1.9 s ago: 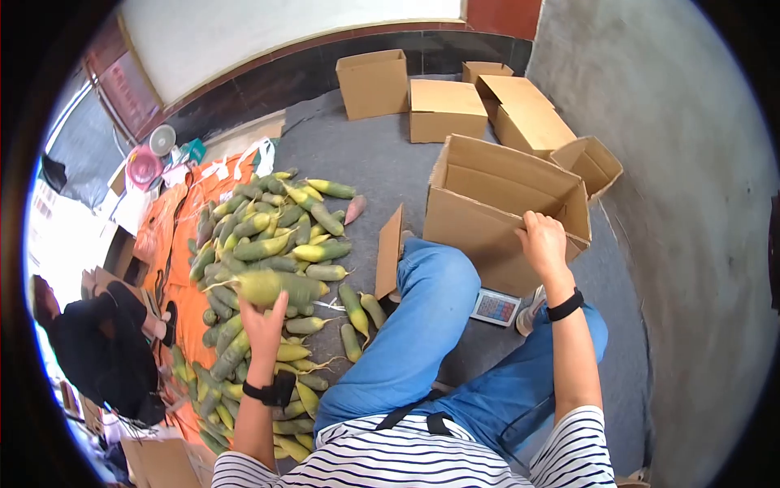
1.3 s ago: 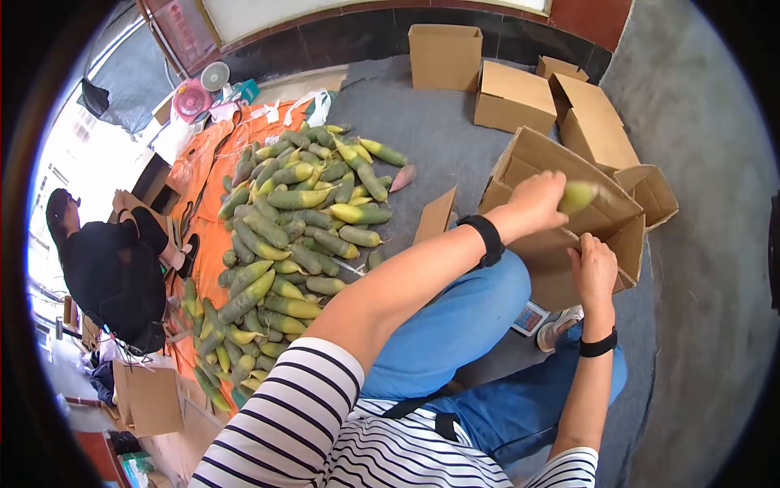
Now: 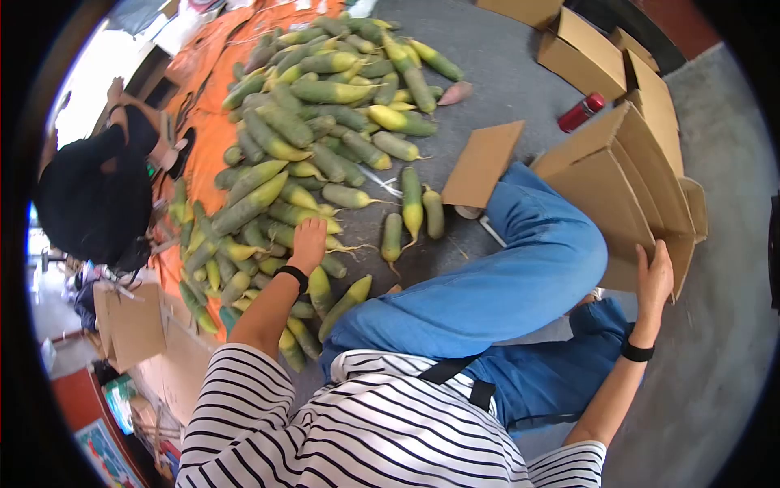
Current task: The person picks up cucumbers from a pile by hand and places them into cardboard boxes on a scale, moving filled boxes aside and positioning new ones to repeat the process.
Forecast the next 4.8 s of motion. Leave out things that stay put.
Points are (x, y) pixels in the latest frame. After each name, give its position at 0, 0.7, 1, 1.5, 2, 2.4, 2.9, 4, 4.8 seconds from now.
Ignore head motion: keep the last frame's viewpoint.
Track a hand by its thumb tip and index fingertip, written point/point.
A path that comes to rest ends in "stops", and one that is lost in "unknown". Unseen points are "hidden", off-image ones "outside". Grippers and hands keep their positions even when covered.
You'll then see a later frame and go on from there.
green-yellow cucumber: (300, 217) (306, 197) (401, 184) (659, 217) hidden hidden hidden hidden hidden
long green-yellow cucumber: (412, 203) (412, 203) (412, 203) (412, 203) (412, 203) (424, 195) (461, 180) hidden hidden
small green cucumber: (391, 238) (391, 238) (391, 238) (391, 238) (391, 238) (391, 238) (391, 238) (391, 237) (460, 225)
open cardboard box: (615, 201) (636, 203) (645, 218) (648, 217) (640, 202) (630, 192) (645, 204) (630, 194) (629, 194)
left hand: (319, 236)/(320, 228) (314, 225)/(313, 209) (383, 181)/(370, 160) (634, 151)/(629, 130) (400, 212)/(387, 206) (417, 209)/(396, 199) (420, 185)/(420, 180) (400, 244)/(383, 241) (463, 240)/(446, 225)

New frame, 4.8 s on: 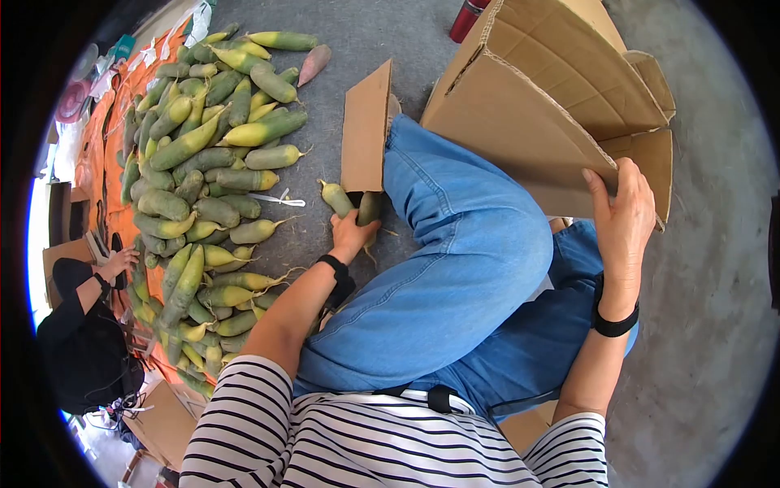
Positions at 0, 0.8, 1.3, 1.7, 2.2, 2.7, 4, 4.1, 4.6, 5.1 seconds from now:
small green cucumber: (368, 210) (692, 44) hidden hidden hidden hidden hidden hidden hidden hidden
green-yellow cucumber: hidden hidden hidden (274, 334) (272, 324) (268, 279) hidden hidden hidden hidden
open cardboard box: (551, 107) (592, 134) (595, 133) (552, 129) (527, 119) (545, 111) (583, 146) (585, 154) (601, 173) (585, 165)
right hand: (592, 171)/(615, 172) (591, 179)/(615, 181) (593, 179)/(615, 180) (589, 171)/(613, 177) (588, 165)/(614, 162) (592, 166)/(618, 165) (591, 179)/(613, 183) (595, 175)/(616, 178) (611, 173)/(635, 162) (608, 173)/(629, 157)

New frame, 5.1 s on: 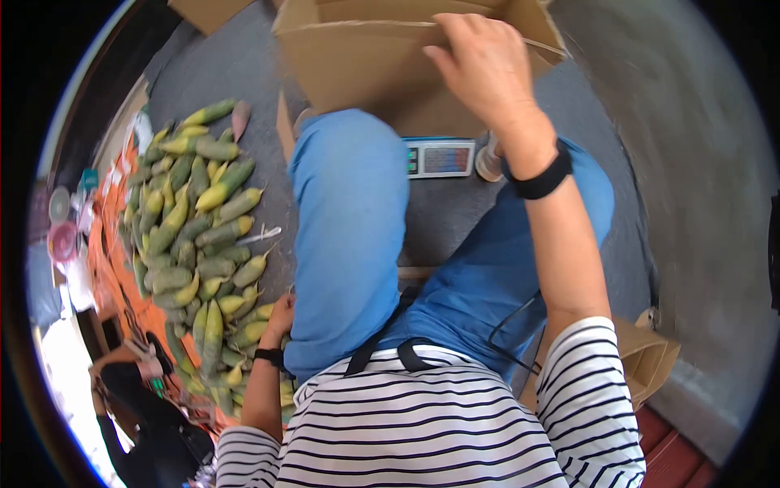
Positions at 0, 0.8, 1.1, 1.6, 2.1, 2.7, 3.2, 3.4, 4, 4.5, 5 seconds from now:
long green cucumber: hidden (282, 327) (278, 321) (152, 152) (364, 12) hidden hidden hidden hidden hidden hidden
long green-yellow cucumber: (303, 326) (303, 326) (303, 326) (303, 326) (303, 326) (311, 317) (298, 320) (256, 283) outside hidden hidden
open cardboard box: (408, 55) (406, 51) (409, 46) (416, 31) (417, 35) (402, 44) (409, 46) (412, 43) (418, 39) (412, 42) (404, 45)
left hand: (303, 301)/(299, 299) (289, 319)/(286, 312) (283, 321)/(279, 310) (112, 204)/(113, 188) (255, 184)/(251, 178) (327, 324)/(305, 314) (305, 314)/(289, 305) (257, 285)/(238, 272) (246, 7)/(248, 6) (305, 236)/(313, 227) (296, 234)/(308, 229)
right hand: (436, 46)/(444, 20) (420, 52)/(426, 16) (425, 51)/(430, 15) (435, 61)/(434, 19) (440, 64)/(435, 16) (428, 52)/(427, 17) (429, 50)/(427, 17) (434, 54)/(429, 17) (442, 62)/(442, 19) (445, 57)/(448, 43) (482, 32)/(495, 21)

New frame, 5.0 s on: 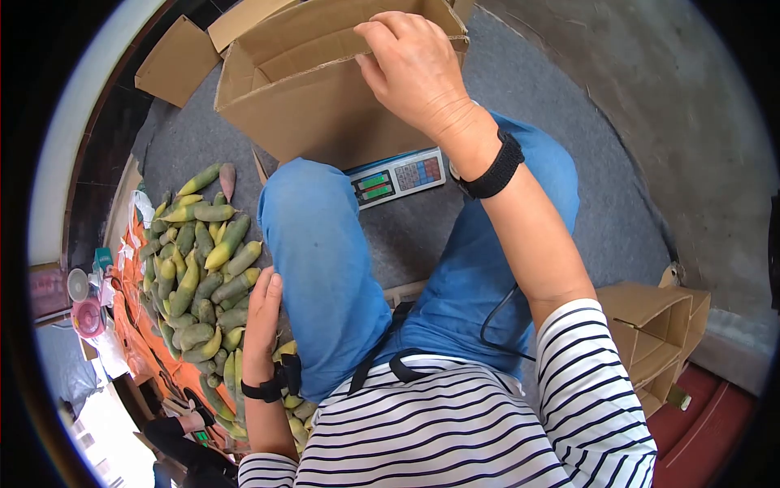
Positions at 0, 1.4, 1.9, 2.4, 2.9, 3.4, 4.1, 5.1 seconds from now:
open cardboard box: (335, 83) (347, 71) stops
left hand: (275, 274)/(289, 268) (285, 249)/(264, 230) (285, 234)/(274, 214) (290, 251)/(279, 232) (259, 249)/(271, 235) (250, 280)/(233, 239) (430, 234)/(434, 169) (236, 73)/(215, 79)
right hand: (366, 55)/(372, 41) (481, 140)/(480, 134) (489, 178)/(491, 164) (485, 198)/(486, 182) outside (624, 298)/(599, 302) (607, 334)/(598, 330) (581, 98)/(586, 115)

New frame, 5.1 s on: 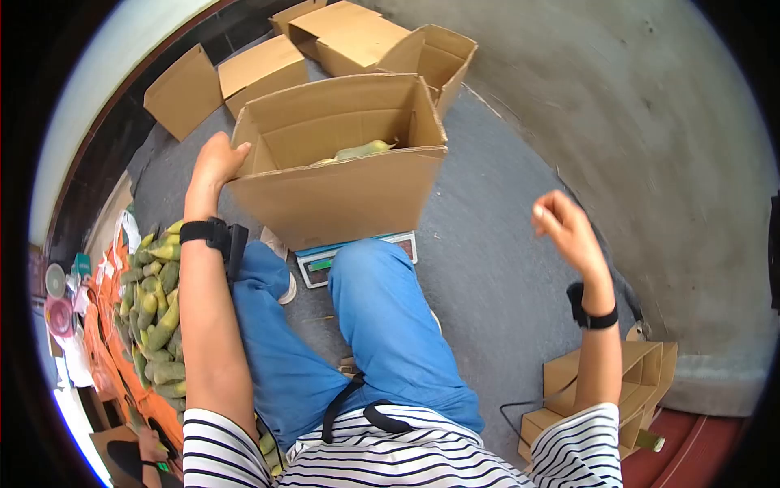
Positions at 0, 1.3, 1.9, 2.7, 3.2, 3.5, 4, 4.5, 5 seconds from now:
open cardboard box: (339, 159) (520, 254) (585, 338) stops
open cardboard box: (433, 63) (433, 63) (433, 63) (433, 63) (413, 83) (430, 98) (497, 217) (516, 271) (509, 182)
left hand: (244, 144)/(224, 143) (461, 244)/(455, 249) (415, 272)/(416, 273) (269, 308)/(258, 283) (247, 313)/(233, 291) (246, 317)/(233, 292) (249, 321)/(235, 299) (239, 325)/(226, 310) (239, 330)/(227, 316)
right hand: (536, 206)/(540, 219) (621, 288)/(623, 297) (507, 300)/(514, 298) (501, 257)/(505, 255) (424, 96)/(432, 87) (468, 115)/(475, 113) (492, 256)/(495, 251) (524, 328)/(524, 316) (521, 217)/(529, 206)

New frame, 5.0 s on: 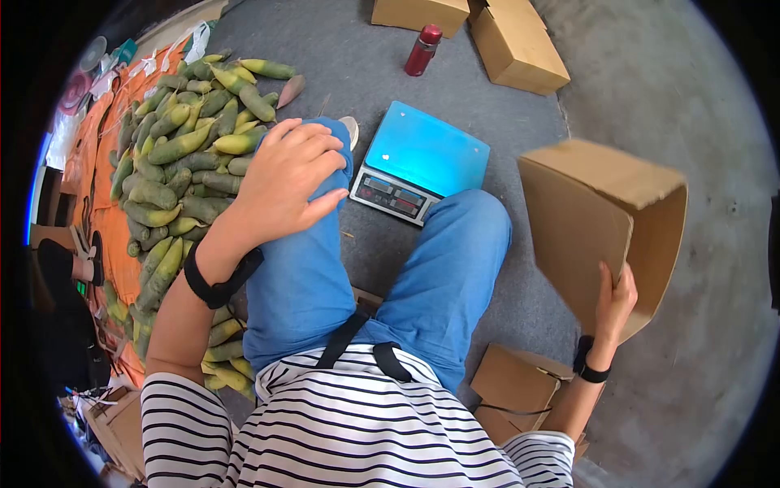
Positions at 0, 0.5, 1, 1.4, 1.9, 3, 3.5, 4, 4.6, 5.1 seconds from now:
large green cucumber: (160, 274) (160, 274) (160, 274) (160, 274) (160, 274) (213, 211) (437, 48) (452, 96) hidden hidden
open cardboard box: (603, 234) (478, 120) (471, 113) (474, 117) stops
left hand: (337, 192)/(336, 168) (338, 192)/(336, 166) (342, 191)/(338, 165) (316, 208)/(311, 177) (147, 297)/(136, 282) (185, 238)/(184, 237) (462, 28)/outside (472, 102)/(466, 72) (185, 202)/(173, 202) (169, 190)/(156, 202)
right hand: (606, 264)/(613, 260) (470, 127)/(482, 117) (446, 116)/(457, 92) (493, 143)/(502, 130) (500, 152)/(512, 121) (503, 147)/(512, 140) (504, 155)/(505, 150) (502, 153)/(503, 150) (500, 145)/(512, 148) (489, 138)/(508, 143)

